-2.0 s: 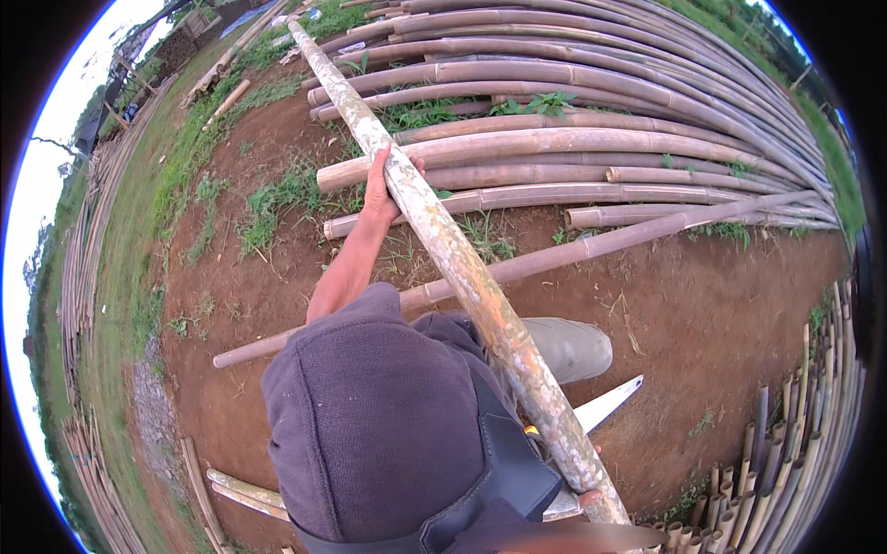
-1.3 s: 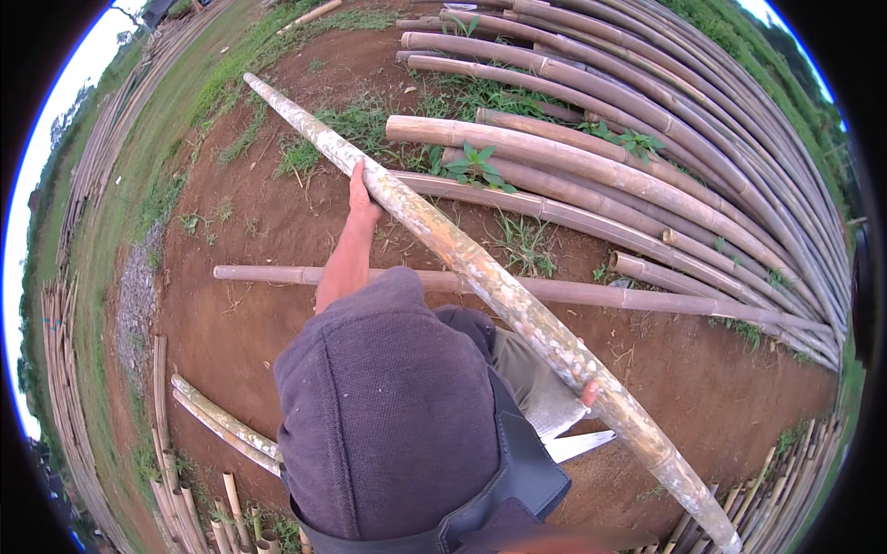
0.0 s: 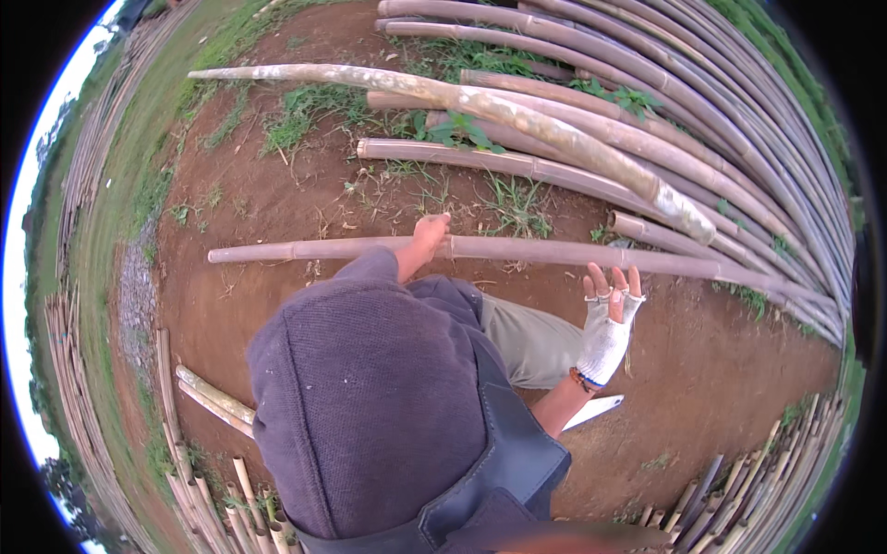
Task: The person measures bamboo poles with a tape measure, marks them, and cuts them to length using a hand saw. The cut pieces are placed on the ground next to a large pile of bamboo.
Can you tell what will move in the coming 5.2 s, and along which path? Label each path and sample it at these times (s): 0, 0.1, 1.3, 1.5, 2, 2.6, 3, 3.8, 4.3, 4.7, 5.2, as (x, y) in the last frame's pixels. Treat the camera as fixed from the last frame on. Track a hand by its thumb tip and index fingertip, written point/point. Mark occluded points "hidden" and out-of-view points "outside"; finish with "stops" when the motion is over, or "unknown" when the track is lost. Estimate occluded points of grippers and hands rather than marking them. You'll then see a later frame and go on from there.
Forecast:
hand saw with yellow and black handle: (585, 411) (585, 411) (545, 417) (549, 413) (543, 480) outside (371, 519) (355, 476) (368, 489) stops
left hand: (446, 213)/(447, 219) (466, 205)/(463, 207) (531, 403)/(539, 380) (525, 400)/(520, 396) (506, 454)/(512, 448) (536, 444)/(538, 438) (537, 446)/(540, 440) (546, 438)/(547, 433) (585, 427)/(599, 422) stops
right hand: (621, 290)/(631, 266) (624, 327)/(636, 305) (498, 423)/(505, 439) (509, 431)/(512, 440) (483, 477)/(490, 472) (384, 530)/(383, 534) (352, 491)/(354, 490) (345, 458)/(336, 455) outside outside outside

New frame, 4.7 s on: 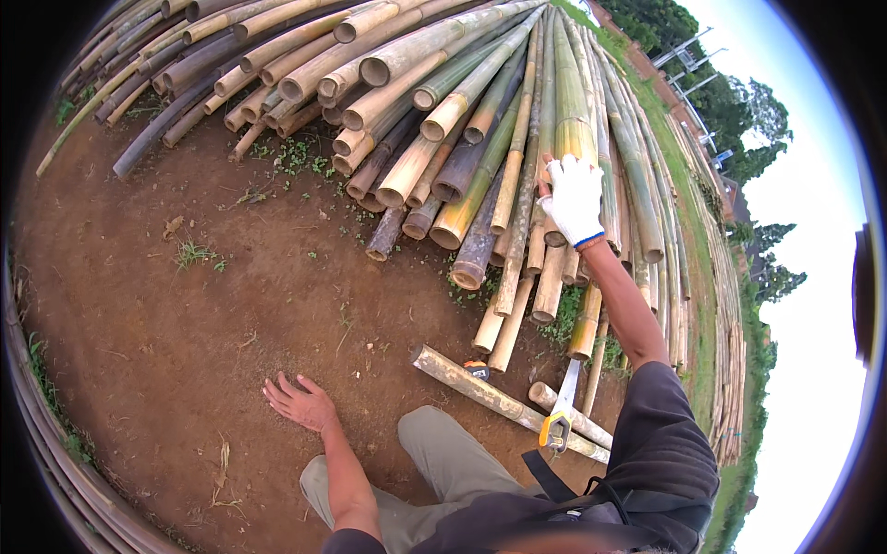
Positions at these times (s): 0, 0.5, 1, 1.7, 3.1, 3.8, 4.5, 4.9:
long green bamboo pole: hidden hidden hidden hidden hidden hidden (521, 126) (499, 221)
left hand: (297, 377)/(278, 373) (296, 376)/(276, 372) (293, 378)/(273, 374) (505, 161)/(500, 169) (500, 120)/(494, 135) (486, 154)/(475, 148) (507, 171)/(488, 160) (441, 385)/(405, 348)
right hand: (546, 185)/(551, 161) (588, 165)/(596, 154) (589, 202)/(602, 193) (587, 210)/(606, 199) (590, 213)/(608, 203) (591, 215)/(609, 204) (591, 215)/(609, 204) (597, 209)/(612, 207)

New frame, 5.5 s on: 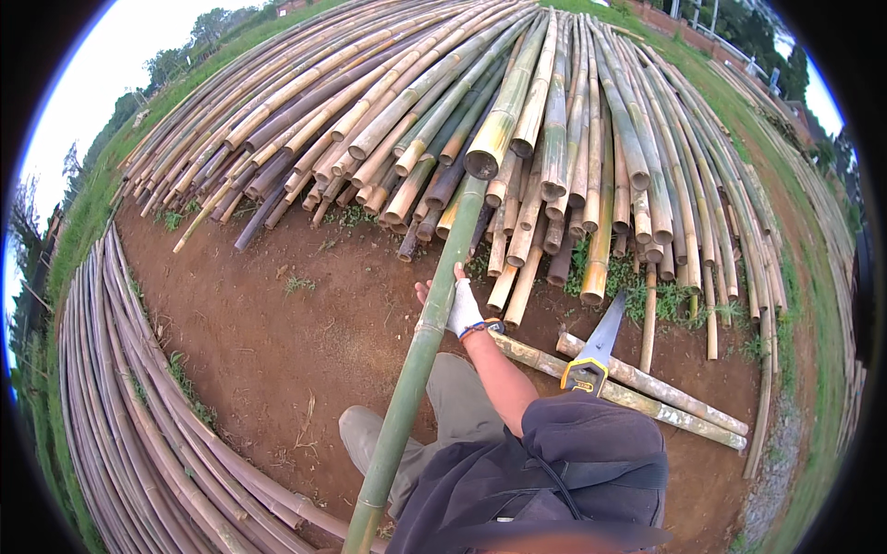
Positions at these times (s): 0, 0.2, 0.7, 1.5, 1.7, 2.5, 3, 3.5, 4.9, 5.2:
long green bamboo pole: (423, 353) (426, 362) (403, 387) (379, 437) (382, 442) (378, 430) (384, 462) (412, 404) (422, 385) (386, 396)
left hand: outside/(343, 536) (362, 506)/(346, 469) (437, 368)/(421, 352) outside (320, 489)/(297, 454) outside/(327, 529) (370, 454)/(351, 422) (423, 426)/(421, 412) (421, 436)/(420, 434) (366, 493)/(370, 490)
right hand: (456, 265)/(439, 277) (455, 260)/(451, 268) (418, 321)/(427, 322) (423, 289)/(422, 296) (372, 440)/(371, 438) (457, 251)/(449, 259) (372, 513)/(364, 513) (433, 367)/(432, 370) (464, 327)/(444, 334) (388, 363)/(384, 369)

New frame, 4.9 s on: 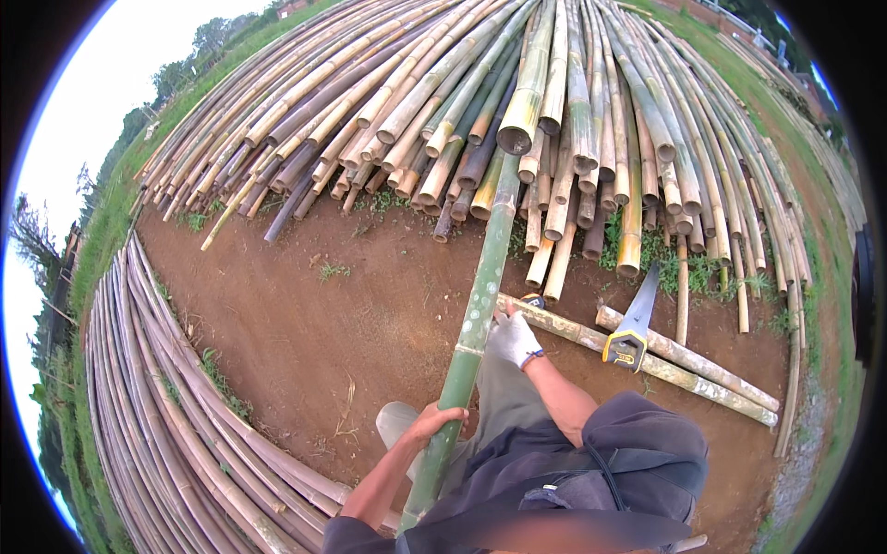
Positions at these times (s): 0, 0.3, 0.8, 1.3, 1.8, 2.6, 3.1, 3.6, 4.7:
long green bamboo pole: (464, 363) (430, 375) (395, 398) (399, 392) (397, 376) (387, 393) (386, 413) (389, 399) (405, 406)
orange and black tape measure: (532, 301) (532, 301) (532, 301) (532, 301) (532, 301) (532, 301) (532, 301) (526, 291) (494, 360)
left hand: (466, 415)/(465, 413) (413, 477)/(416, 475) (383, 497)/(386, 491) (401, 479)/(375, 461) (403, 458)/(365, 439) (394, 455)/(362, 438) (397, 453)/(364, 438) (396, 455)/(361, 439) (444, 422)/(413, 410)
right hand: (502, 302)/(483, 312) (431, 342)/(426, 349) (384, 389)/(386, 385) (404, 393)/(401, 387) (575, 325)/(587, 317) (596, 323)/(600, 310) (596, 312)/(601, 299) (525, 301)/(520, 294) (502, 362)/(494, 340)

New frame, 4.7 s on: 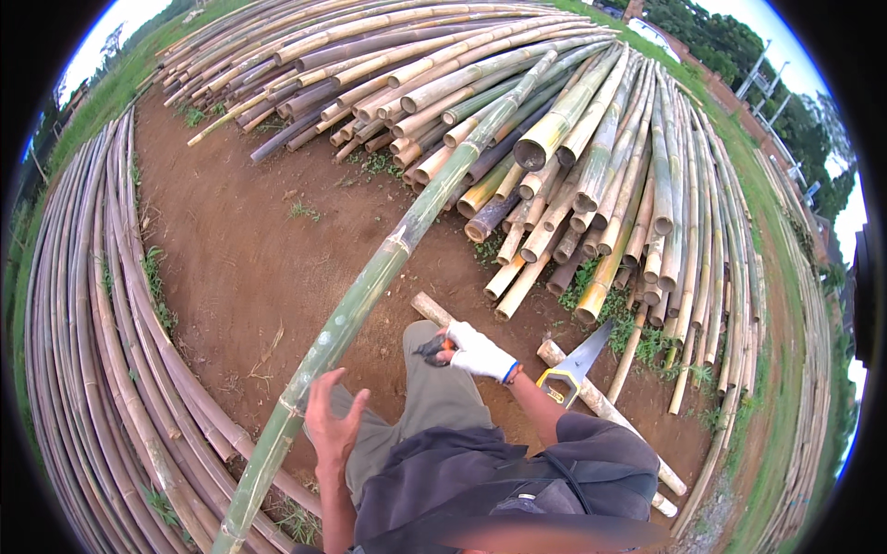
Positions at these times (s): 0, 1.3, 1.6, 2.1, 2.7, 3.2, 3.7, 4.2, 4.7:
orange and black tape measure: (434, 352) (370, 404) (367, 408) (368, 448) (362, 457) (343, 491) (328, 506) (365, 434) (365, 450)
left hand: (366, 397)/(339, 373) (390, 405)/(370, 380) (387, 411)/(373, 392) (378, 426)/(372, 417) (360, 417)/(373, 416) (344, 457)/(358, 460) (329, 473)/(344, 472) (370, 401)/(387, 401) (372, 415)/(386, 414)
right hand: (439, 357)/(439, 333) (380, 384)/(375, 380) (385, 388)/(377, 380) (409, 311)/(399, 301) (359, 361)/(358, 355) (467, 197)/(463, 206) (468, 181)/(462, 187) (448, 242)/(447, 238) (512, 146)/(511, 149)

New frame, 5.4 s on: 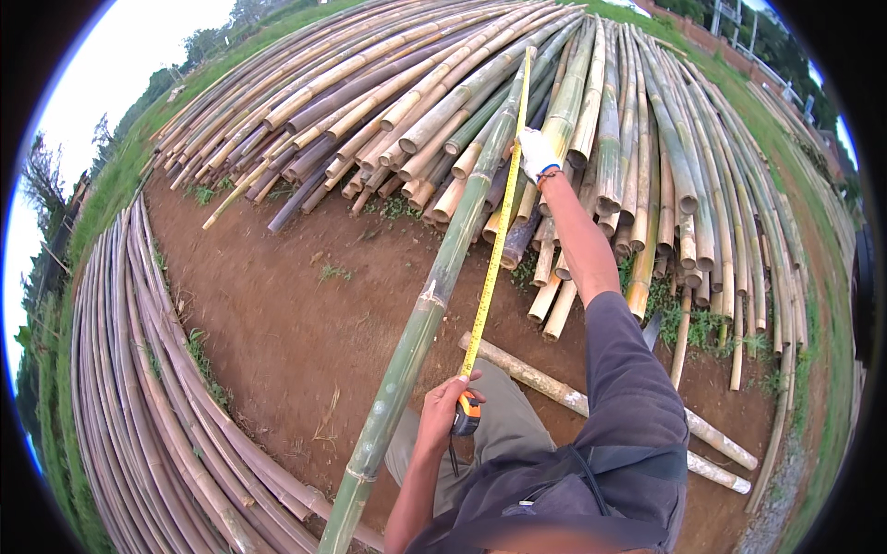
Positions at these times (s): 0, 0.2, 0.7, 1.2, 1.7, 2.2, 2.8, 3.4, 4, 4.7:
long green bamboo pole: (395, 388) (395, 388) (395, 388) (395, 388) (395, 388) (395, 388) (395, 388) (395, 388) (395, 388) (393, 432)
orange and black tape measure: (466, 413) (470, 393) (481, 374) (485, 373) (486, 374) (483, 376) (474, 382) (463, 388) (359, 551) outside
left hand: (463, 377)/(478, 375) (468, 357)/(481, 356) (479, 338)/(491, 339) (483, 337)/(496, 337) (483, 338)/(496, 338) (480, 339)/(494, 340) (472, 345)/(489, 346) (461, 350)/(480, 353) (343, 522)/(351, 532) (330, 537)/(331, 546)
right hand: (516, 131)/(512, 128) (514, 126)/(513, 124) (519, 122)/(518, 121) (520, 122)/(518, 121) (519, 122)/(517, 121) (515, 124)/(515, 123) (510, 130)/(510, 132) (502, 143)/(510, 140) (409, 452)/(401, 442) (366, 475)/(354, 472)

